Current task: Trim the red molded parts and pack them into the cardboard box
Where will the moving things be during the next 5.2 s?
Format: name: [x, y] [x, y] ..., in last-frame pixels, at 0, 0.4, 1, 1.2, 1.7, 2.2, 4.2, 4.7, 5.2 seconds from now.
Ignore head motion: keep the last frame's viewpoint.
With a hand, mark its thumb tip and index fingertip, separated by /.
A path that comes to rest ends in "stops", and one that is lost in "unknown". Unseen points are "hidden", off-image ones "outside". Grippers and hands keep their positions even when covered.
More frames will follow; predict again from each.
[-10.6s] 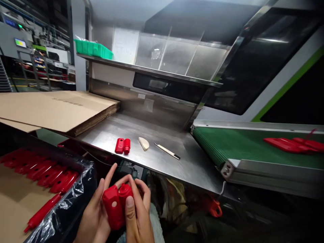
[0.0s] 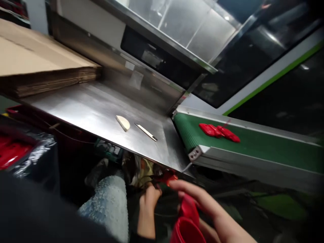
red molded plastic part: hidden [140, 186] [79, 169] [63, 175] [57, 173] [72, 168] [75, 153] [74, 157] [61, 165]
cream half-round pad: [123, 122] [123, 122] [123, 122] [123, 122] [102, 158] [86, 142] [136, 122] [136, 122] [109, 152]

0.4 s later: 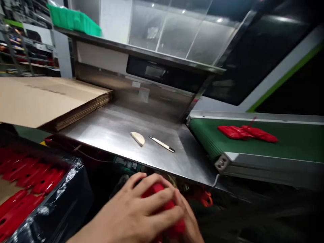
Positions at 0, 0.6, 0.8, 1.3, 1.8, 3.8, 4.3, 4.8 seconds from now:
red molded plastic part: [165, 209] [107, 192] [97, 200] [90, 198] [102, 193] [100, 176] [99, 180] [91, 189]
cream half-round pad: [138, 138] [138, 138] [138, 138] [124, 180] [111, 168] [149, 139] [149, 139] [130, 174]
left hand: [172, 225]/[196, 211] [92, 174]/[113, 167] [86, 177]/[110, 170] [82, 179]/[102, 172] [95, 171]/[115, 167] [95, 168]/[99, 161] [91, 169]/[98, 164] [82, 173]/[91, 172]

